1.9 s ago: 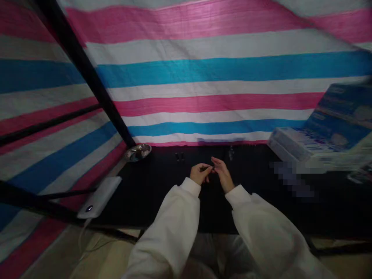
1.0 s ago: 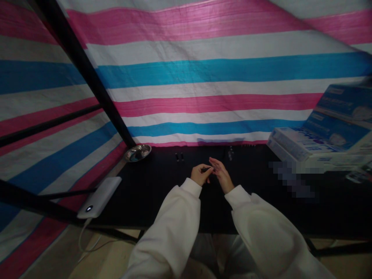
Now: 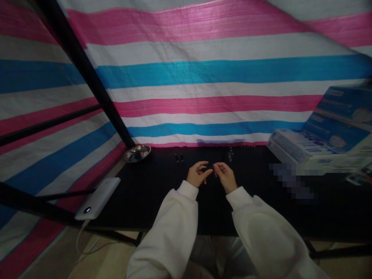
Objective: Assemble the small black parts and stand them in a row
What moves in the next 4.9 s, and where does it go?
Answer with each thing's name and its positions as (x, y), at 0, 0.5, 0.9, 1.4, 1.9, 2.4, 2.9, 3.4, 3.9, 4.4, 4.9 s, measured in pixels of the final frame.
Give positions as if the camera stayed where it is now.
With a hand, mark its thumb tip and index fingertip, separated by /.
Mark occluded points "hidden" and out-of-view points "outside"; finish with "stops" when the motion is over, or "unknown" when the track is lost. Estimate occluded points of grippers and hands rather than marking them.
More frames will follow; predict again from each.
small black bolt with nut: (212, 167) (211, 169) (209, 168) (189, 163) (185, 157) stops
small black bolt: hidden hidden hidden hidden hidden hidden hidden (225, 156) (208, 159) (200, 161) (203, 163)
small dark nut: hidden hidden hidden hidden hidden hidden hidden (230, 159) (230, 155) (208, 160) (209, 161)
left hand: (212, 170)/(208, 164) (207, 167)/(205, 168) (205, 167)/(204, 167) (184, 163)/(186, 164) (183, 165)/(186, 167) (184, 165)/(187, 167) (202, 167)/(204, 165) (225, 161)/(225, 152) (207, 159)/(206, 157) (199, 162)/(198, 161) (202, 165)/(200, 162)
right hand: (216, 166)/(214, 166) (216, 166)/(215, 166) (214, 168)/(213, 169) (194, 169)/(195, 169) (187, 161)/(187, 162) (186, 162)/(187, 162) (216, 176)/(216, 175) (229, 161)/(233, 159) (229, 156)/(230, 156) (212, 165)/(206, 161) (214, 162)/(210, 156)

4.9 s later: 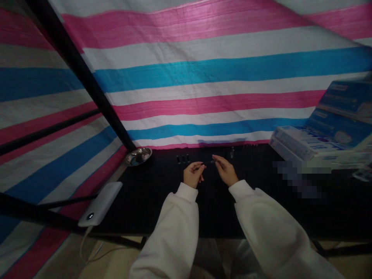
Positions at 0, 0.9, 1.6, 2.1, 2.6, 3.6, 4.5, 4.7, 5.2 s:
small black bolt: (206, 165) (206, 167) (205, 167) (199, 159) (192, 158) stops
small black bolt: hidden hidden hidden hidden hidden (224, 156) (210, 159) (201, 166) (199, 165)
small dark nut: (212, 162) (208, 167) (206, 167) (198, 162) (192, 161) stops
left hand: (205, 166)/(202, 164) (207, 168)/(204, 165) (207, 169)/(204, 167) (180, 163)/(184, 163) (181, 164)/(185, 165) (225, 164)/(226, 154) (210, 160)/(211, 159) (201, 165)/(202, 167) (201, 164)/(200, 164)
right hand: (217, 163)/(212, 156) (215, 172)/(210, 157) (209, 172)/(204, 165) (199, 164)/(200, 164) (193, 162)/(194, 162) (232, 158)/(237, 155) (231, 157)/(234, 156) stops

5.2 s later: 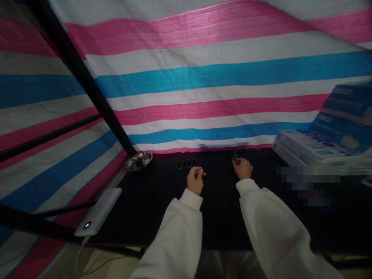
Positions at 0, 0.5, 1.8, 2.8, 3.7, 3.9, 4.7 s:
small black bolt: (202, 171) (204, 170) (209, 171) (199, 162) stops
small black bolt: hidden hidden hidden hidden hidden (228, 156) (210, 172)
small dark nut: (235, 160) (212, 166) (210, 171) (199, 166) stops
left hand: (203, 170)/(202, 170) (202, 169)/(201, 168) (210, 172)/(207, 170) (195, 167)/(198, 171) (195, 167)/(198, 171) (196, 168)/(199, 171) (211, 176)/(212, 169)
right hand: (235, 161)/(236, 162) (218, 169)/(214, 166) (212, 174)/(209, 167) (200, 169)/(201, 166) unknown

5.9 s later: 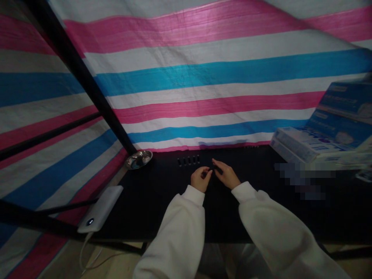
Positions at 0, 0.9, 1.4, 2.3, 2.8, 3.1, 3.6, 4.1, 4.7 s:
small black bolt: (198, 159) (198, 159) (198, 159) (198, 159) (198, 159) (200, 160) (206, 158) (198, 158) (199, 158)
small black bolt: (211, 169) (211, 170) (216, 154) (202, 159) (203, 160) hidden hidden hidden (203, 154)
small dark nut: (198, 162) (198, 162) (198, 162) (198, 162) (198, 162) (200, 163) (205, 160) (198, 162) (199, 162)
small dark nut: (213, 168) (212, 169) (216, 152) (202, 162) (203, 162) hidden hidden hidden hidden
left hand: (211, 172)/(210, 169) (211, 172)/(209, 169) (202, 164)/(202, 165) (196, 165)/(198, 169) stops
right hand: (216, 170)/(212, 159) (214, 171)/(210, 159) (216, 158)/(214, 153) (202, 164)/(203, 163) (204, 164)/(203, 160) (203, 165)/(203, 163) (209, 165)/(208, 162) (199, 163)/(201, 160) (204, 160)/(204, 155)

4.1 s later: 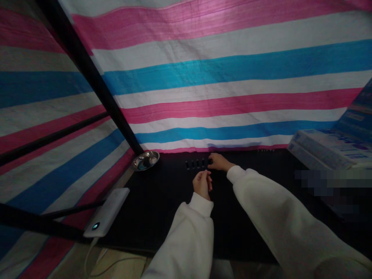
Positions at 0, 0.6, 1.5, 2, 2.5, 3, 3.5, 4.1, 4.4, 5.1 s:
left hand: (207, 170)/(210, 173) (207, 169)/(210, 174) (207, 170)/(210, 173) (207, 170)/(210, 174) (207, 170)/(209, 173) (202, 167)/(205, 170) (203, 173)/(203, 176) (201, 174)/(202, 177) (204, 177)/(205, 179) (204, 176)/(204, 179)
right hand: (208, 166)/(210, 162) (214, 163)/(214, 158) (212, 163)/(214, 159) (215, 162)/(217, 160) (214, 166)/(213, 165) (236, 167)/(238, 159) (284, 174)/(296, 162) (262, 175)/(261, 168) stops

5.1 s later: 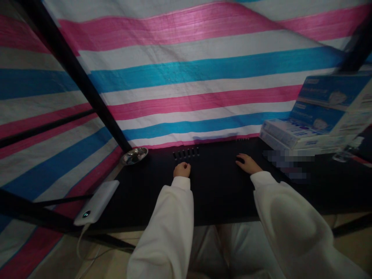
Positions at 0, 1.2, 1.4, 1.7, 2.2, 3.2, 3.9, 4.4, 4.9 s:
small black bolt: (198, 151) (197, 152) (198, 152) (201, 153) (199, 159) (192, 158) (198, 161) stops
small dark nut: (198, 154) (197, 155) (198, 155) (201, 157) (200, 159) (204, 158) (200, 160) (217, 145) (224, 144)
left hand: (189, 165)/(189, 168) (189, 165)/(190, 168) (189, 165)/(190, 168) (188, 164)/(189, 167) (199, 161)/(197, 158) (193, 158)/(191, 159) (199, 162)/(199, 162) (197, 161)/(199, 164) (197, 162)/(199, 166)
right hand: (237, 161)/(236, 156) (197, 154)/(199, 151) (198, 153)/(199, 153) (200, 153)/(201, 153) (203, 162)/(201, 159) (206, 162)/(204, 161) (202, 165)/(200, 163) (217, 150)/(217, 150) (224, 148)/(224, 148)

